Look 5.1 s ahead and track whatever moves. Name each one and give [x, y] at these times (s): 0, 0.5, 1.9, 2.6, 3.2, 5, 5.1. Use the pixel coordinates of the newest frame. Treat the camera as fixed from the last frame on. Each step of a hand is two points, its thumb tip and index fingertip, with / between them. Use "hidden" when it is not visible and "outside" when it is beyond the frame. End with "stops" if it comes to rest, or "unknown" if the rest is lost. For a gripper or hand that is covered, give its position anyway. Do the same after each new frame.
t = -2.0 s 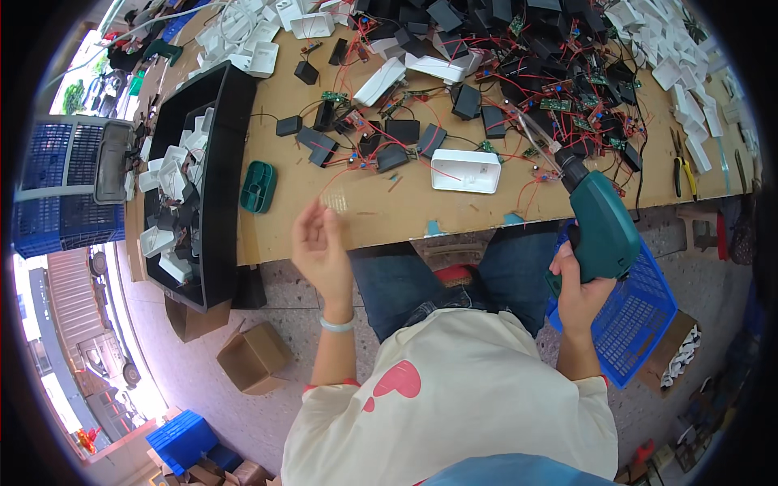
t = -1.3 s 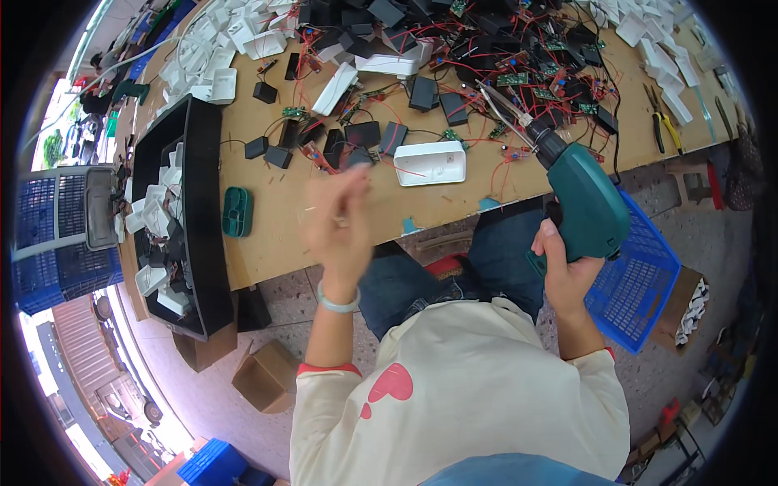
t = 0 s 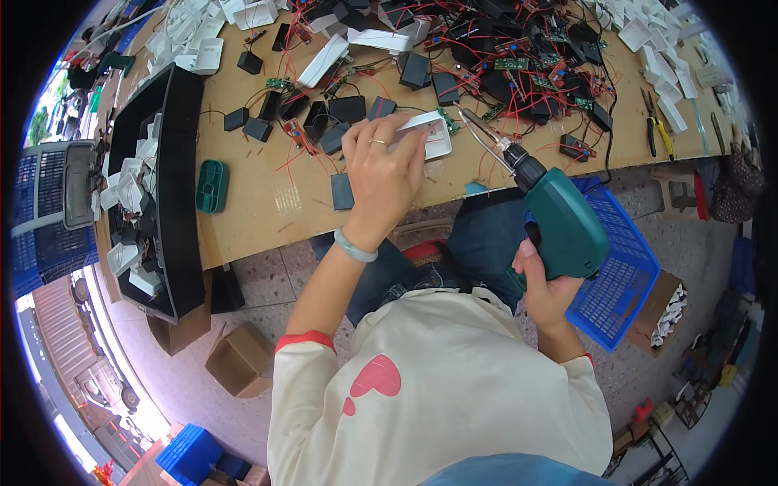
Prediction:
green soldering gun: [560, 221] [547, 232] [502, 214] [513, 221] [505, 213] stops
right hand: [525, 246]/[535, 216] [513, 256]/[522, 232] [483, 240]/[493, 222] [488, 242]/[497, 225] [483, 238]/[492, 220] stops

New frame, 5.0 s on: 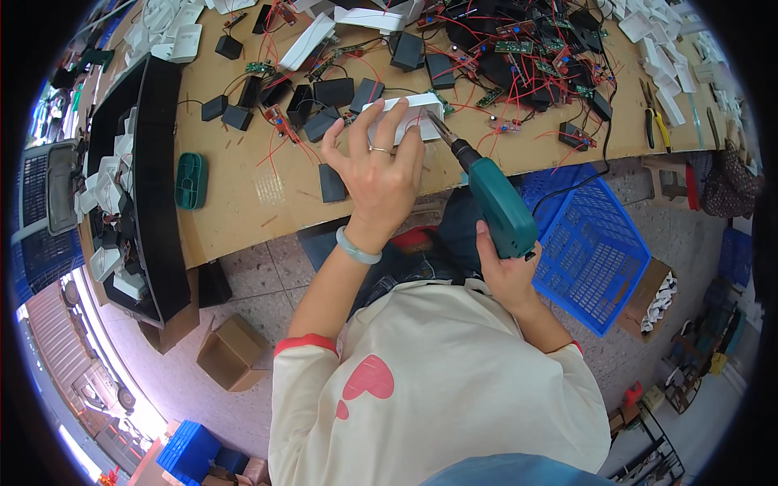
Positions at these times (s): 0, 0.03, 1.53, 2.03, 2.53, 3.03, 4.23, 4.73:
green soldering gun: [501, 205] [501, 205] [543, 224] [559, 232] [552, 235] [520, 232] [494, 207] [495, 208]
left hand: [414, 140]/[414, 132] [414, 140]/[414, 132] [416, 139]/[412, 132] [400, 149]/[396, 138] [389, 149]/[388, 138] [412, 137]/[412, 126] [415, 125]/[414, 118] [415, 124]/[414, 117]
right hand: [477, 229]/[490, 209] [478, 228]/[491, 209] [505, 240]/[515, 225] [517, 247]/[529, 225] [512, 251]/[520, 241] [489, 252]/[497, 242] [473, 232]/[486, 211] [473, 232]/[485, 214]

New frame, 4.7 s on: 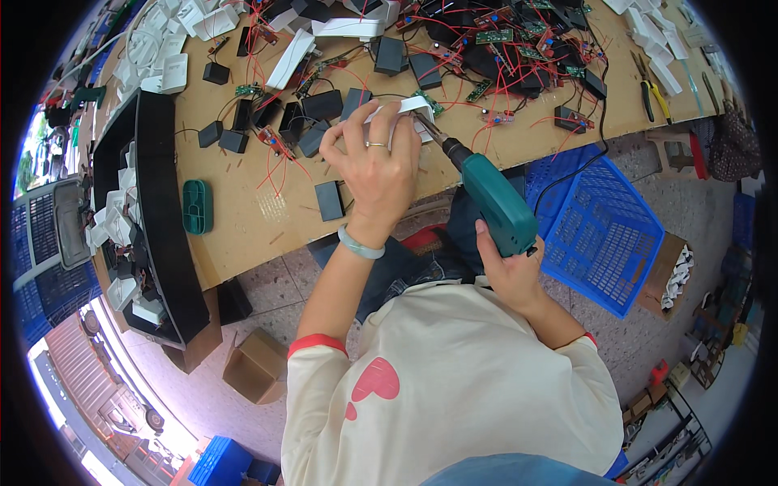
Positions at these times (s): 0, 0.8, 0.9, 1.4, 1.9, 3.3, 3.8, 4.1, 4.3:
green soldering gun: [497, 202] [496, 207] [496, 207] [510, 215] [550, 220] [498, 205] [498, 206] [505, 211] [529, 220]
right hand: [478, 229]/[488, 209] [479, 232]/[491, 210] [479, 232]/[490, 210] [486, 237]/[495, 218] [511, 240]/[518, 221] [478, 231]/[489, 212] [478, 232]/[489, 212] [482, 235]/[492, 218] [493, 246]/[500, 231]

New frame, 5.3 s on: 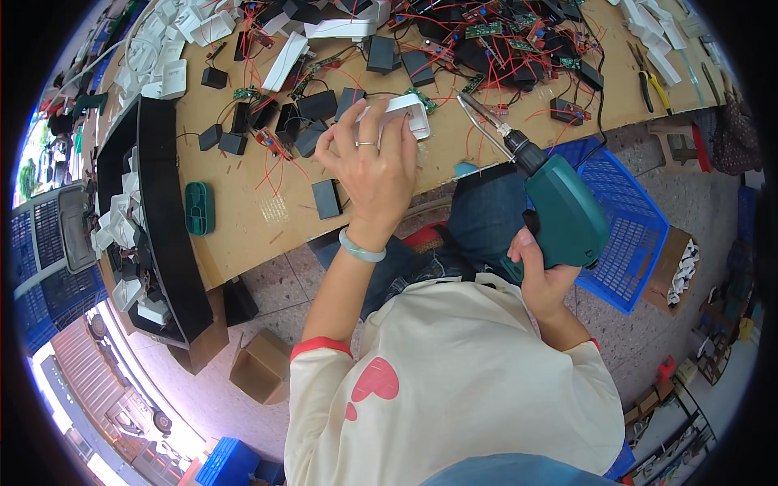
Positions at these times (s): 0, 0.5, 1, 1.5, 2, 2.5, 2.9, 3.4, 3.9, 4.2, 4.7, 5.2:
green soldering gun: [564, 209] [520, 211] [499, 198] [497, 196] [496, 199] [495, 201] [537, 218] [559, 212] stops
right hand: [519, 232]/[523, 225] [490, 238]/[495, 220] [476, 224]/[487, 205] [476, 224]/[485, 206] [475, 228]/[484, 210] [474, 229]/[486, 209] [499, 244]/[507, 221] [517, 235]/[526, 219] [516, 235]/[524, 217] [518, 235]/[527, 215] [522, 232]/[527, 228] [521, 235]/[529, 213]

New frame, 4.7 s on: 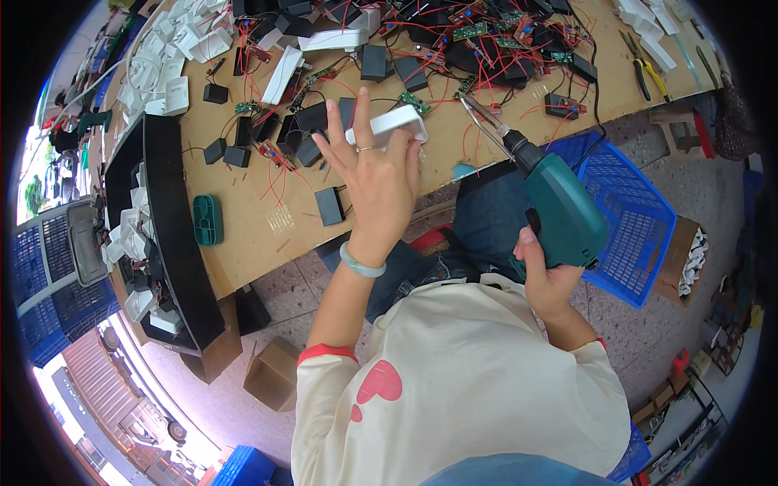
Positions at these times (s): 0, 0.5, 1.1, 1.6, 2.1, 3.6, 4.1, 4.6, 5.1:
green soldering gun: [564, 209] [563, 208] [563, 207] [550, 218] [518, 220] [492, 198] stops
left hand: [414, 145]/[410, 139] [411, 146]/[407, 145] [395, 140]/[388, 140] [396, 154]/[389, 151] [392, 133]/[380, 126] [394, 132]/[385, 131] stops
right hand: [523, 230]/[527, 226] [522, 233]/[529, 211] [522, 232]/[531, 209] [512, 245]/[519, 219] [491, 249]/[496, 231] [476, 226]/[488, 203] stops

